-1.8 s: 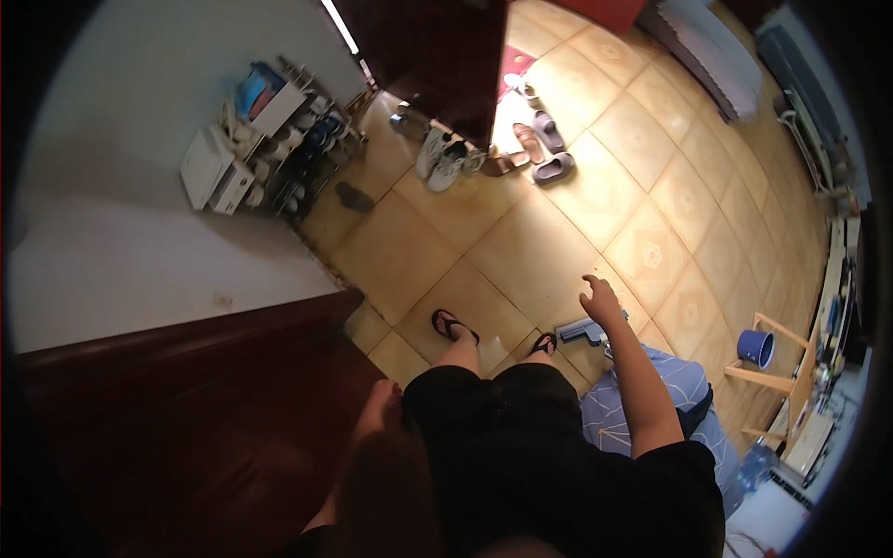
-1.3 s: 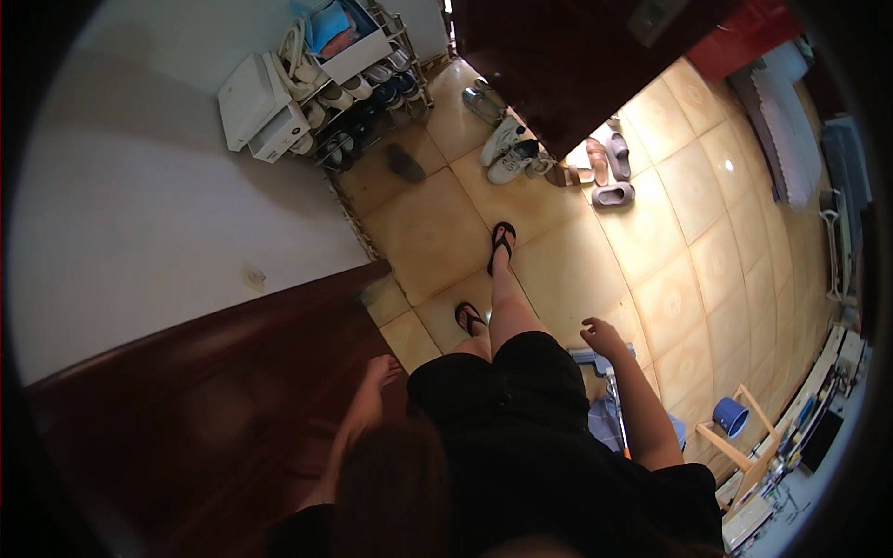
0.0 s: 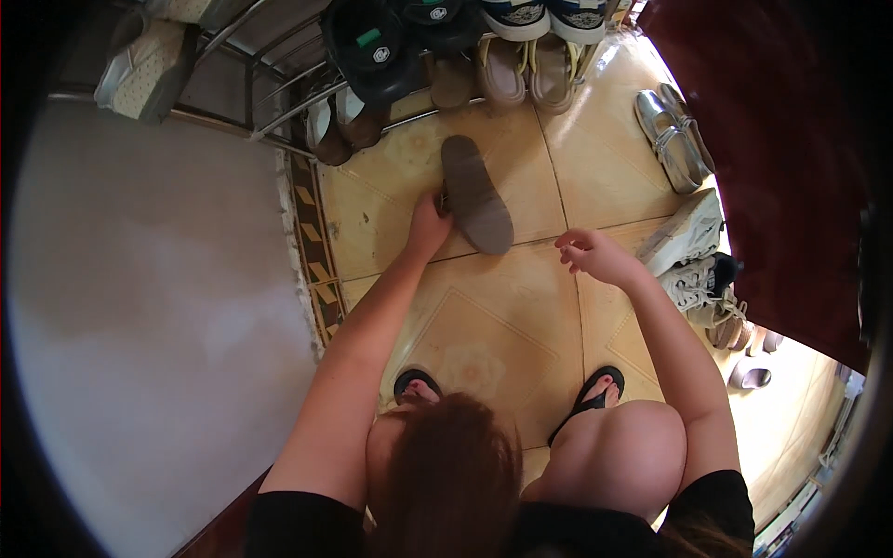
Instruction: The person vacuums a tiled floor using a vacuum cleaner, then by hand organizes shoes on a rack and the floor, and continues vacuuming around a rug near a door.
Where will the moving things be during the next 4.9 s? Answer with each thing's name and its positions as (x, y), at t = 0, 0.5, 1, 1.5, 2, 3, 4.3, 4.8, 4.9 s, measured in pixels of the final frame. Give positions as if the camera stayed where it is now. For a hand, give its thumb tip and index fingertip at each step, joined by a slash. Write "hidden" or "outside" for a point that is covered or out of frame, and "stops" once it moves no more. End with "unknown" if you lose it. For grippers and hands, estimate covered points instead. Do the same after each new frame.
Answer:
brown suede clog: (477, 195) (477, 245) (453, 260) (421, 188) (408, 100) stops
silver strap flat shoe: (667, 142) (667, 142) (667, 142) (667, 142) (667, 142) (653, 136) (441, 271) (400, 248) (382, 230)
silver strap flat shoe: (689, 128) (689, 128) (689, 128) (689, 128) (689, 128) (676, 121) (411, 312) (362, 254) (344, 235)
left hand: (449, 212)/(440, 191) (442, 220)/(438, 236) (438, 269)/(424, 255) (404, 188)/(395, 191) (386, 68)/(381, 65) (465, 286)/(468, 285) (443, 299)/(436, 313) (383, 265)/(376, 269) (362, 248)/(354, 252)
right hand: (564, 249)/(557, 250) (559, 227)/(550, 226) (538, 249)/(534, 247) (551, 253)/(545, 252) (578, 268)/(573, 265) (693, 168)/(695, 159) (479, 328)/(466, 317) (500, 305)/(484, 283) (524, 289)/(511, 266)

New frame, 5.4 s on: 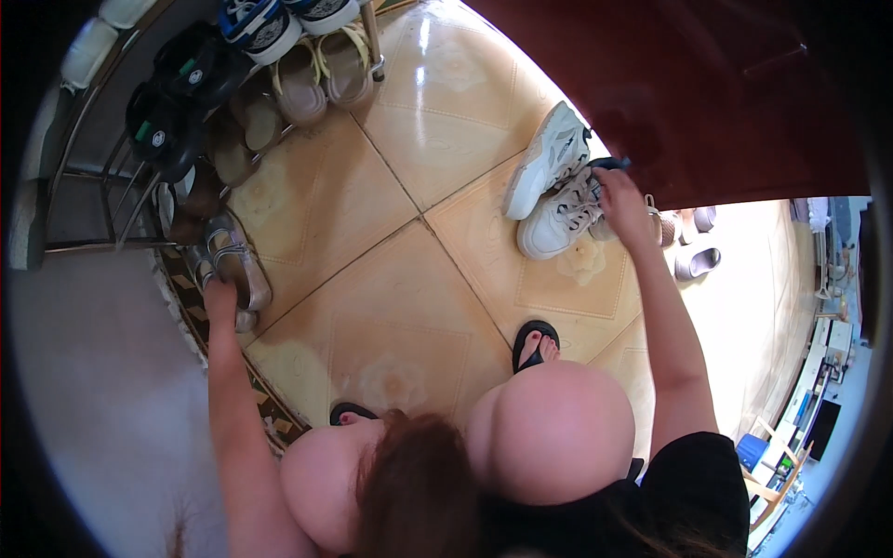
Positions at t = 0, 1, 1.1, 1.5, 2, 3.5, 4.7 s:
white and navy chunky sneaker: (546, 159) (453, 175) (444, 190) (435, 218) (327, 219) (318, 200) (318, 200)
white and navy chunky sneaker: (568, 213) (449, 252) (414, 261) (390, 274) (282, 248) stops
cream sneaker with black stripes: (616, 217) (616, 217) (616, 217) (616, 217) (616, 217) (582, 246) (550, 246)
left hand: (228, 274)/(223, 281) (333, 293)/(327, 285) (336, 293)/(331, 288) (419, 303)/(405, 305) (278, 267)/(264, 261) (481, 227)/(482, 215) (532, 284)/(525, 266)
right hand: (606, 193)/(599, 172) (473, 210)/(488, 183) (463, 240)/(480, 218) (464, 274)/(466, 263) (342, 251)/(351, 246) (533, 274)/(539, 272) (679, 137)/(690, 124)

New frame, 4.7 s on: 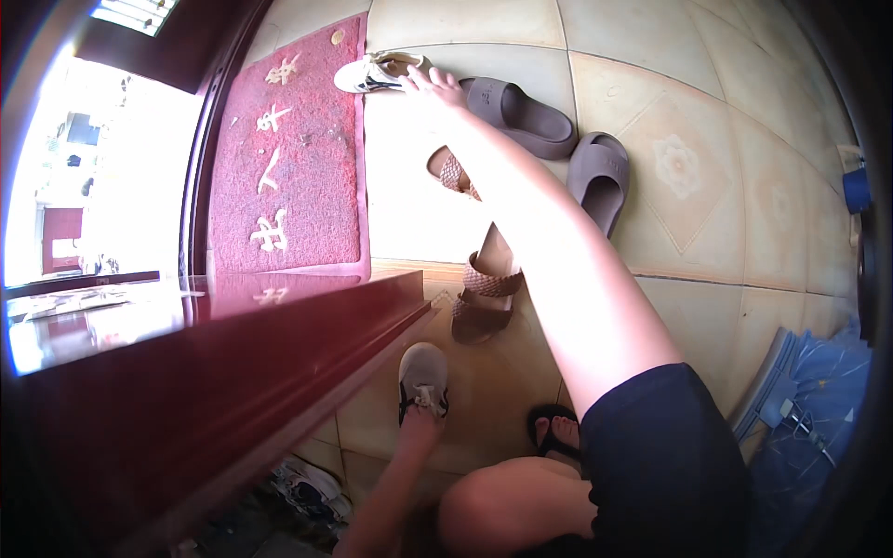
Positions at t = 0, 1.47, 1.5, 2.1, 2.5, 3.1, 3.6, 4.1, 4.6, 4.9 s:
cream sneaker with black stripes: (423, 386) (379, 433) (365, 439) (287, 441) (293, 447) stops
cream sneaker with black stripes: (382, 74) (408, 466) (393, 462) (277, 422) stops
brown woven two-strap sandal: (487, 286) (487, 286) (487, 286) (487, 286) (486, 295) (524, 248) (496, 196) (491, 302) (390, 410) (388, 398)
brown woven two-strap sandal: (455, 173) (455, 173) (455, 173) (455, 173) (455, 173) (455, 173) (503, 159) (506, 275) (434, 409) (442, 397)
grey-purple slide slipper: (599, 181) (599, 181) (599, 181) (599, 181) (599, 181) (599, 181) (599, 181) (599, 181) (599, 181) (614, 197)
left hand: (441, 419)/(425, 411) (413, 473)/(408, 468) (407, 474)/(401, 469) (324, 444)/(308, 441) (343, 449)/(327, 439) (412, 467)/(406, 458) (423, 470)/(418, 462) (440, 474)/(437, 465) (440, 445)/(410, 418) (429, 421)/(395, 403)
right hand: (414, 106)/(405, 75) (449, 464)/(433, 450) (424, 462)/(412, 449) (325, 448)/(302, 444) (453, 333)/(446, 312) (512, 240)/(519, 239) (475, 163)/(472, 162) (518, 276)/(517, 279) (455, 412)/(454, 413) (564, 226)/(569, 226)

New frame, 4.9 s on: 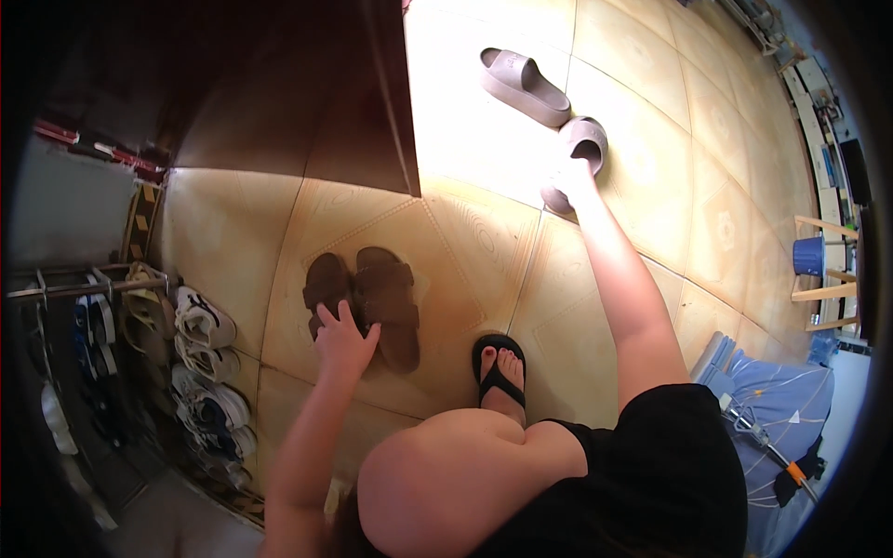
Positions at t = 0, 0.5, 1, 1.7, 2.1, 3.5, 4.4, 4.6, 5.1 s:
brown woven two-strap sandal: (331, 299) (326, 308) (335, 304) (322, 315) (256, 463) (283, 510) stops
brown woven two-strap sandal: (388, 307) (380, 312) (388, 313) (377, 314) (297, 464) (284, 492) stops
grey-purple slide slipper: (576, 162) (599, 125) (544, 56) (514, 180) (373, 283) (295, 436) (288, 424) stops
grey-purple slide slipper: (525, 86) (525, 86) (509, 83) (529, 233) (410, 345) (299, 463) stops
left hand: (370, 331)/(338, 304) (352, 327)/(336, 312) (352, 334)/(341, 326) (360, 333)/(346, 324) (292, 476)/(281, 469) (304, 470)/(300, 476) outside outside outside
right hand: (531, 170)/(535, 173) (587, 104)/(584, 116) (494, 52)/(509, 55) (531, 189)/(528, 179) (399, 292)/(396, 281) (312, 453)/(306, 432) (348, 537)/(326, 505) (438, 551)/(413, 532) outside

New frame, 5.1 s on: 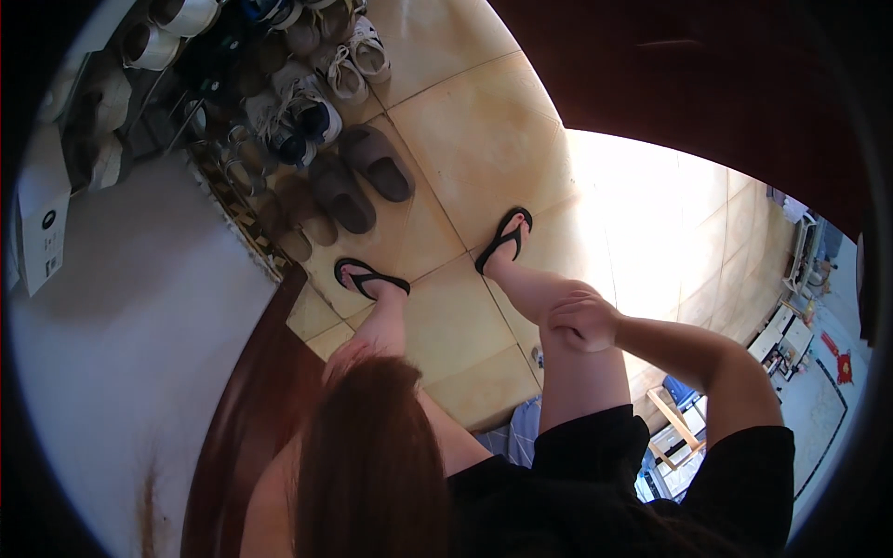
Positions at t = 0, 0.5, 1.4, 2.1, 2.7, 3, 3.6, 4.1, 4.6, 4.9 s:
dark red door: (698, 77) (698, 77) (698, 77) (698, 77) (698, 77) (595, 58) outside hidden hidden hidden
left hand: (367, 356)/(364, 348) (395, 402)/(396, 391) (302, 420)/(312, 419) (285, 415)/(295, 418) (285, 414)/(295, 416) (281, 410)/(291, 411) (281, 389)/(288, 385) (273, 409)/(283, 403) (430, 425)/(427, 420) (525, 429)/(517, 427)
right hand: (572, 331)/(559, 327) (542, 376)/(538, 363) (496, 404)/(493, 390) (615, 412)/(608, 399) unknown

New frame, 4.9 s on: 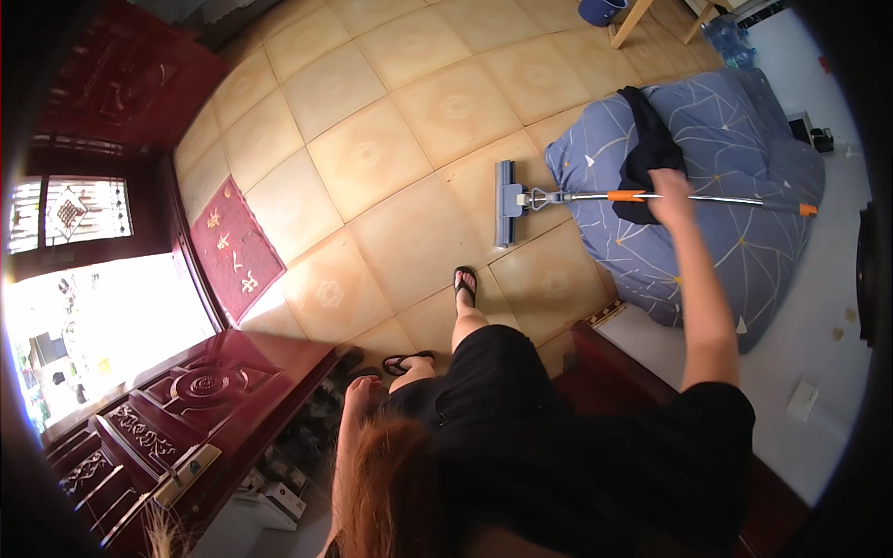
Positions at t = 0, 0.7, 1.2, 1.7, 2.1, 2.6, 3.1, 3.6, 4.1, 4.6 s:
sponge mop with orange-trimmed handle: (631, 197) (631, 197) (631, 197) (631, 197) (631, 197) (631, 197) (631, 197) (631, 197) (622, 205) (583, 188)
left hand: (365, 380)/(374, 379) (355, 345)/(361, 348) (325, 308)/(333, 311) (315, 292)/(326, 296) (319, 270)/(329, 272) (325, 297)/(333, 300) (338, 283)/(346, 286) (388, 337)/(394, 339) (405, 374)/(411, 374) (382, 372)/(389, 372)
right hand: (653, 194)/(650, 177) (691, 249)/(695, 233) (562, 307)/(564, 301) (535, 270)/(537, 270) (532, 257)/(532, 257) (529, 325)/(529, 325) (569, 309)/(570, 304) (722, 201)/(718, 185) (720, 223)/(723, 216) (679, 189)/(683, 175)

